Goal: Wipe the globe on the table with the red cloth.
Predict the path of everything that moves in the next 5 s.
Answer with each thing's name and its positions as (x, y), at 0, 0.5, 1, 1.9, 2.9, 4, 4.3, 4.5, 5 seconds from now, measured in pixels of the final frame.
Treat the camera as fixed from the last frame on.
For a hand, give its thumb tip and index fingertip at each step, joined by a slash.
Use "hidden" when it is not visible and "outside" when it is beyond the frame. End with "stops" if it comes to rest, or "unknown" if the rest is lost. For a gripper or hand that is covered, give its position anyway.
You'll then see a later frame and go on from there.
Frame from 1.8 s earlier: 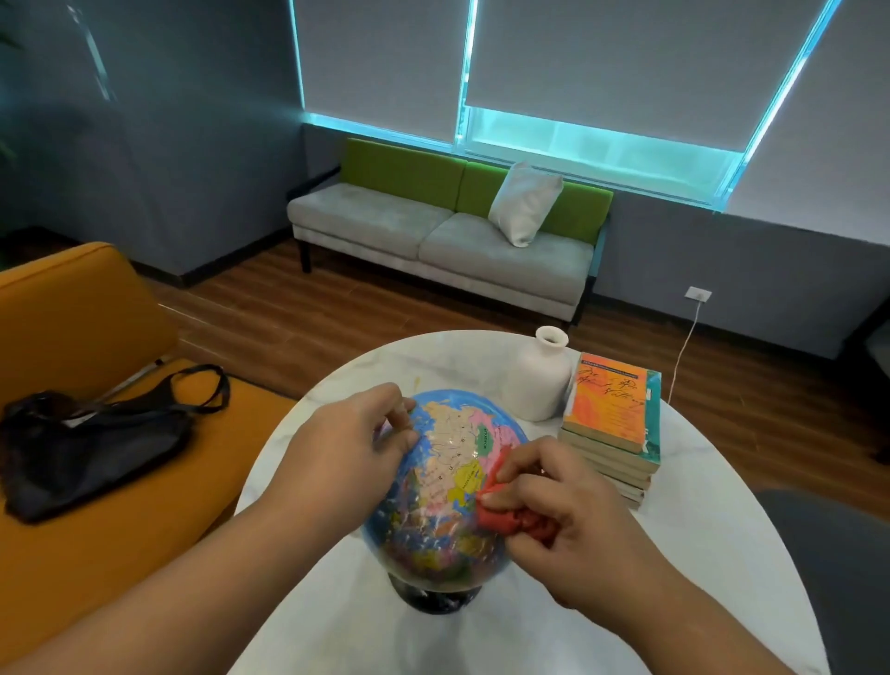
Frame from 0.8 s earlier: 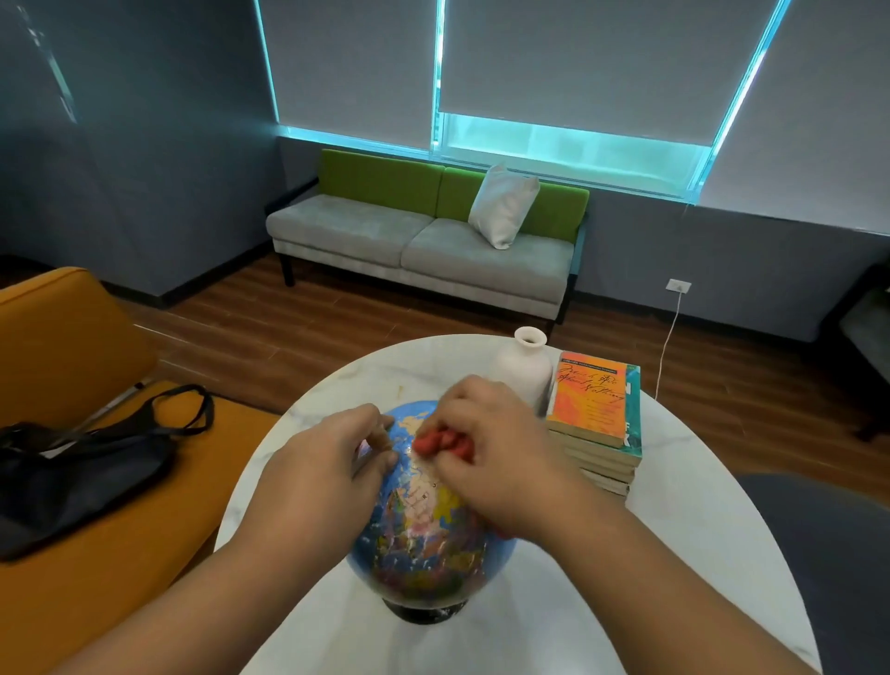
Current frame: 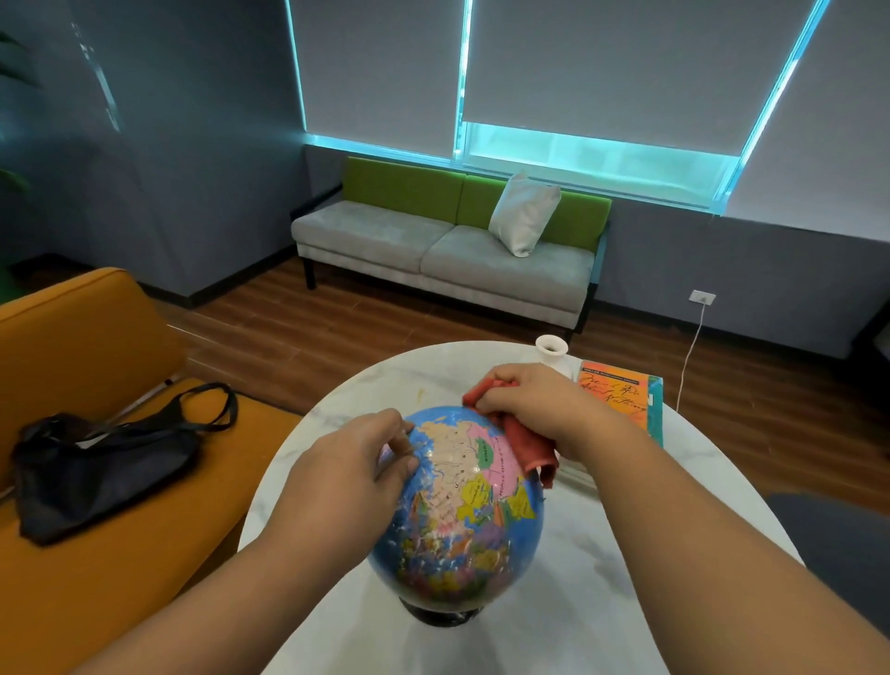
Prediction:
red cloth: (523, 438) (550, 532) (534, 611) (525, 557) (518, 546) (530, 522) (589, 567) (575, 565) (553, 527)
left hand: (416, 452)/(408, 462) (411, 447)/(405, 451) (418, 446)/(412, 451) (415, 440)/(408, 442) (425, 442)/(413, 443) (427, 451)/(425, 433) (429, 453)/(416, 446) (429, 458)/(437, 442) (421, 452)/(421, 456)
right hand: (481, 404)/(467, 400) (540, 478)/(530, 463) (528, 564)/(536, 530) (508, 528)/(514, 489) (497, 534)/(496, 499) (491, 479)/(478, 465) (564, 497)/(560, 482) (556, 505)/(555, 481) (528, 483)/(522, 466)

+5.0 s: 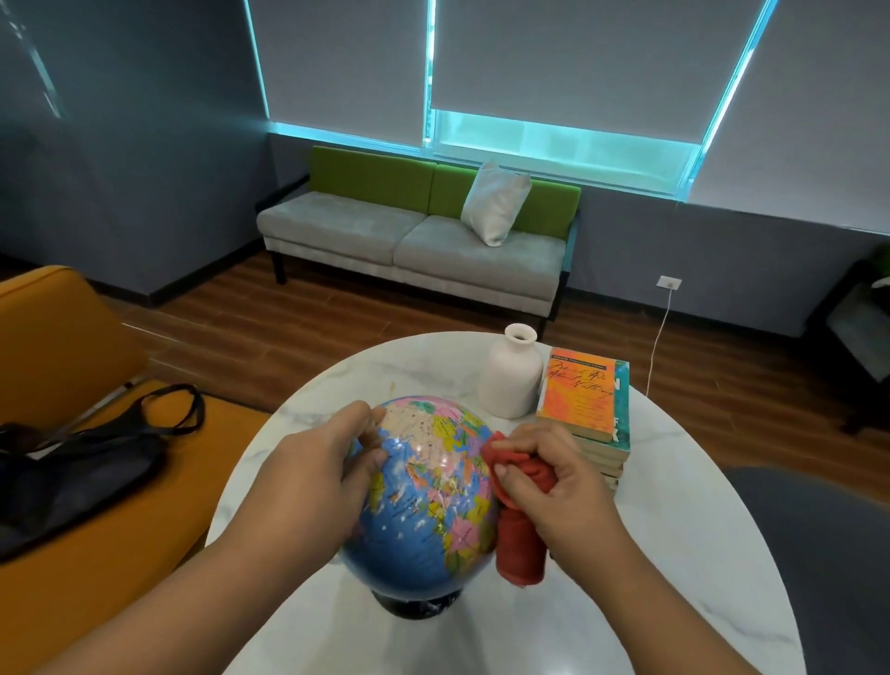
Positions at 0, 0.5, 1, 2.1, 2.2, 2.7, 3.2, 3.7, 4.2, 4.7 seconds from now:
red cloth: (517, 515) (468, 480) (446, 459) (479, 480) (496, 477) (483, 480) (482, 482) (493, 542) (494, 553) (486, 525)
left hand: (383, 447)/(382, 451) (392, 452)/(388, 457) (391, 451)/(388, 452) (377, 453)/(367, 462) (372, 451)/(364, 462) (369, 448)/(363, 457) (370, 443)/(360, 456) (377, 440)/(365, 448) (373, 441)/(360, 452) (368, 440)/(357, 449)
right hand: (494, 472)/(485, 456) (432, 465)/(414, 452) (416, 453)/(405, 434) (418, 451)/(405, 440) (447, 438)/(436, 429) (448, 458)/(437, 446) (451, 463)/(440, 454) (470, 554)/(483, 484) (473, 537)/(485, 482) (462, 503)/(451, 470)

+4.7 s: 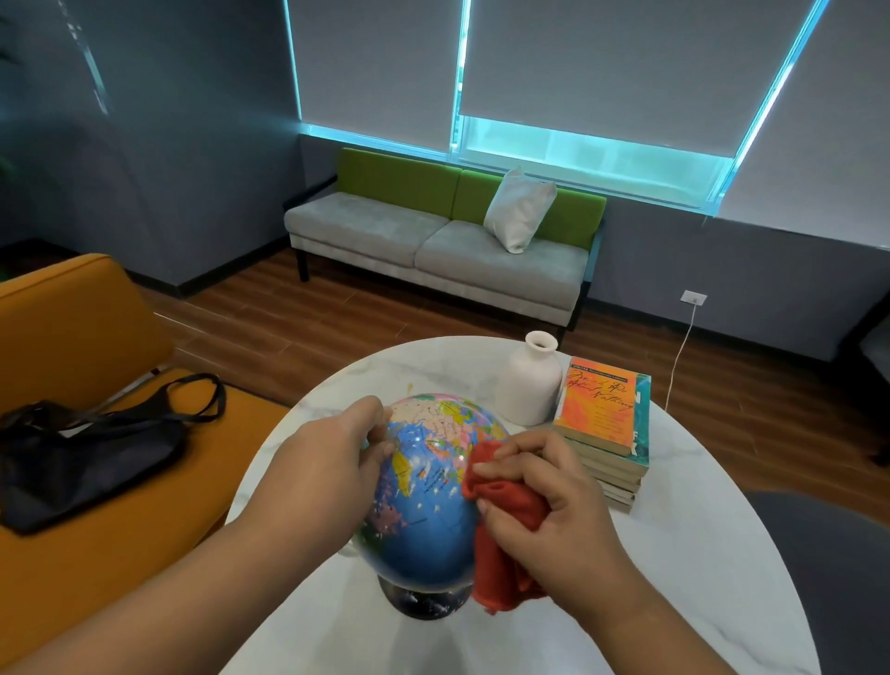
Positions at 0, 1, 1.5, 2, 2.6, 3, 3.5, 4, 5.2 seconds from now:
red cloth: (503, 529) (461, 502) (482, 506) (481, 501) (477, 522) (483, 530) (497, 511) (525, 493) (460, 501)
right hand: (479, 505)/(471, 471) (418, 470)/(390, 450) (432, 478)/(406, 462) (434, 460)/(410, 448) (459, 524)/(449, 503) (461, 549)/(457, 530) (479, 454)/(469, 442) (500, 430)/(494, 419) (420, 442)/(411, 425)

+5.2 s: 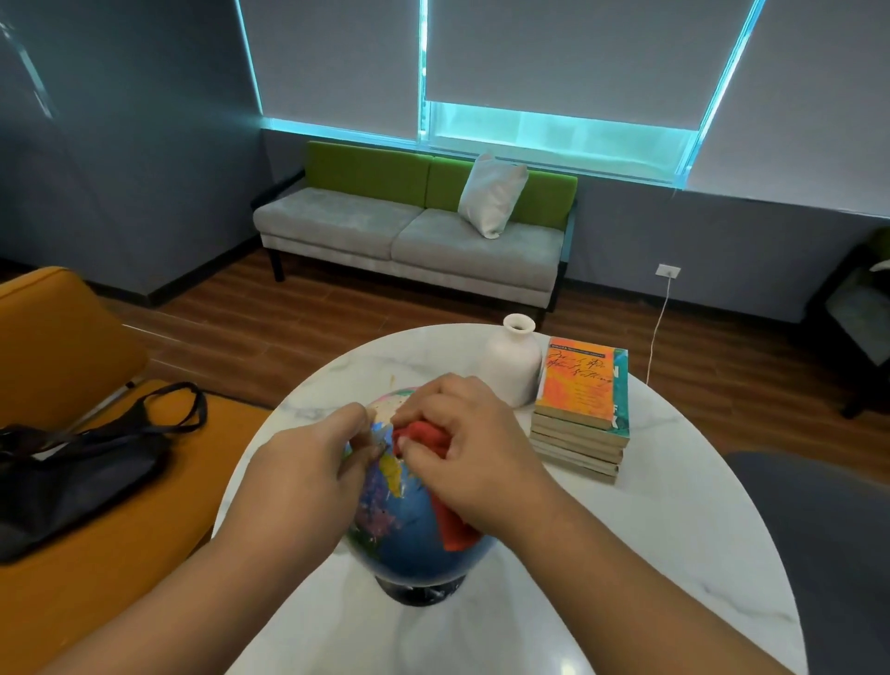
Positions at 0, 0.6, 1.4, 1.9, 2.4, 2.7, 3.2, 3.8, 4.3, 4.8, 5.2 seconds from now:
red cloth: (442, 487) (553, 528) (494, 497) (472, 498) (486, 490) (439, 485) (440, 501) (472, 477) (475, 441) (413, 490) (406, 506)
right hand: (398, 432)/(388, 417) (534, 468)/(526, 467) (477, 451)/(480, 431) (459, 462)/(440, 435) (470, 440)/(453, 416) (413, 483)/(389, 451) (415, 493)/(398, 475) (430, 441)/(402, 431) (435, 401)/(410, 397) (396, 488)/(377, 485) (386, 509)/(372, 505)

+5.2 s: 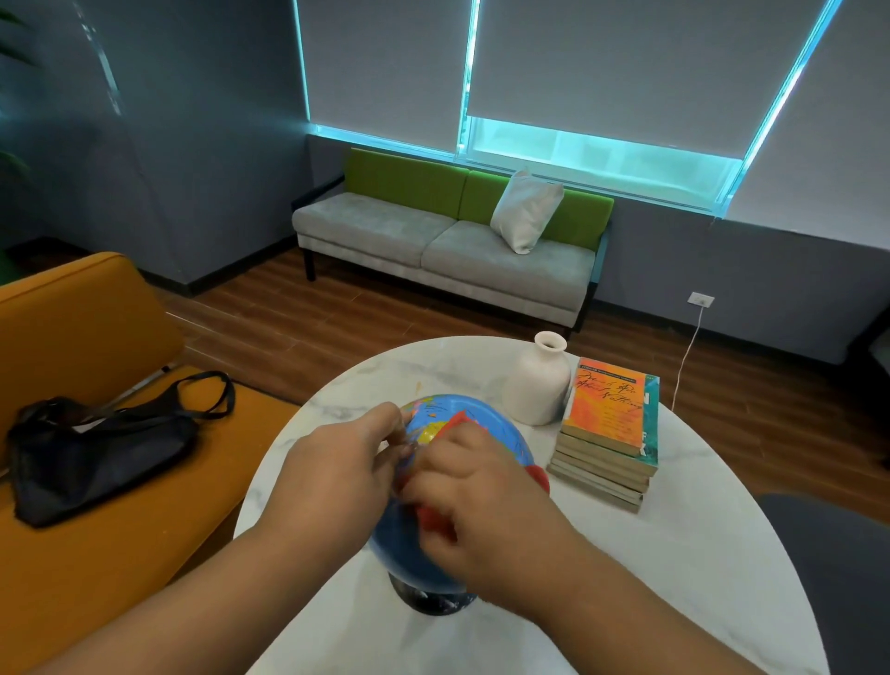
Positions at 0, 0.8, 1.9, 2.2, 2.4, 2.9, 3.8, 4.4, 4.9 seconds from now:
desk globe on black stand: (445, 494) (447, 491) (454, 492) (460, 490) (453, 490) (451, 493) (452, 483) (446, 454) (439, 439)
red cloth: (439, 512) (466, 487) (518, 501) (474, 482) (486, 528) (536, 591) (531, 652) (503, 632) (492, 617)
left hand: (405, 438)/(397, 441) (410, 432)/(399, 436) (414, 444)/(424, 437) (411, 441)/(406, 449) (405, 439)/(396, 448) (399, 447)/(396, 452) (378, 554)/(385, 556) (382, 517)/(392, 515) (398, 515)/(402, 521)
right hand: (421, 513)/(405, 507) (451, 468)/(431, 453) (504, 456)/(501, 431) (406, 534)/(396, 525) (464, 527)/(448, 507) (534, 529)/(529, 513) (517, 590)/(510, 578) (495, 570)/(504, 556) (483, 566)/(483, 549)

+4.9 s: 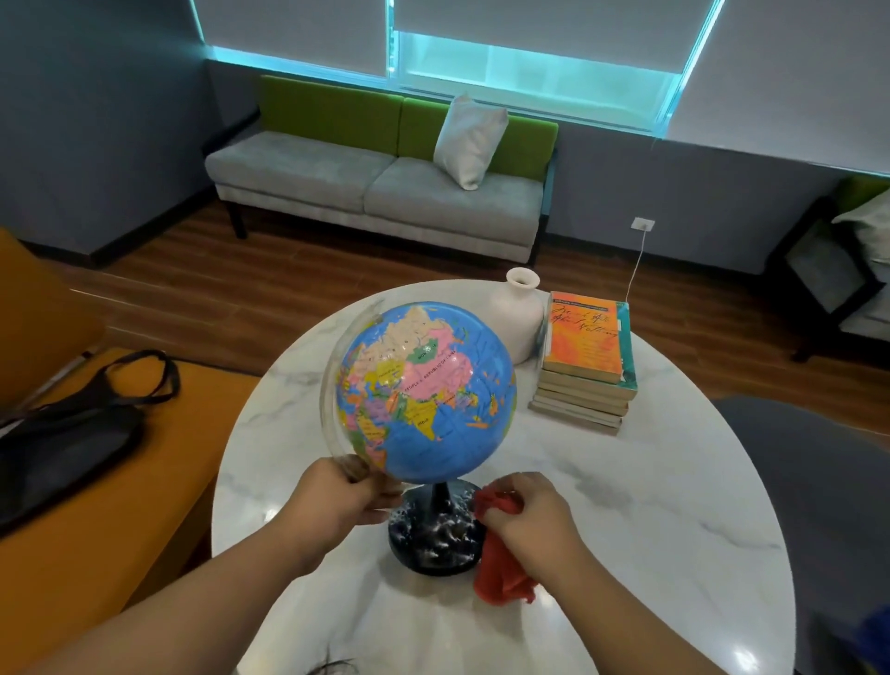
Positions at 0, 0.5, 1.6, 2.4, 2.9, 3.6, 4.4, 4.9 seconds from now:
desk globe on black stand: (426, 394) (449, 415) (433, 385) (434, 386) (445, 392) (445, 394) (454, 392) (448, 385)
red cloth: (501, 557) (506, 579) (507, 563) (514, 558) (512, 572) (528, 585) (511, 613) (504, 606)
left hand: (393, 478)/(399, 483) (394, 494)/(405, 483) (429, 475)/(422, 467) (435, 480)/(433, 465) (423, 479)/(431, 472) (429, 484)/(432, 473) (438, 481)/(439, 474) (442, 470)/(442, 471)
right hand: (485, 511)/(483, 495) (486, 525)/(467, 514) (484, 512)/(459, 468) (490, 516)/(474, 500) (489, 517)/(472, 508) (502, 532)/(482, 522) (487, 553)/(461, 538) (475, 562)/(450, 549)

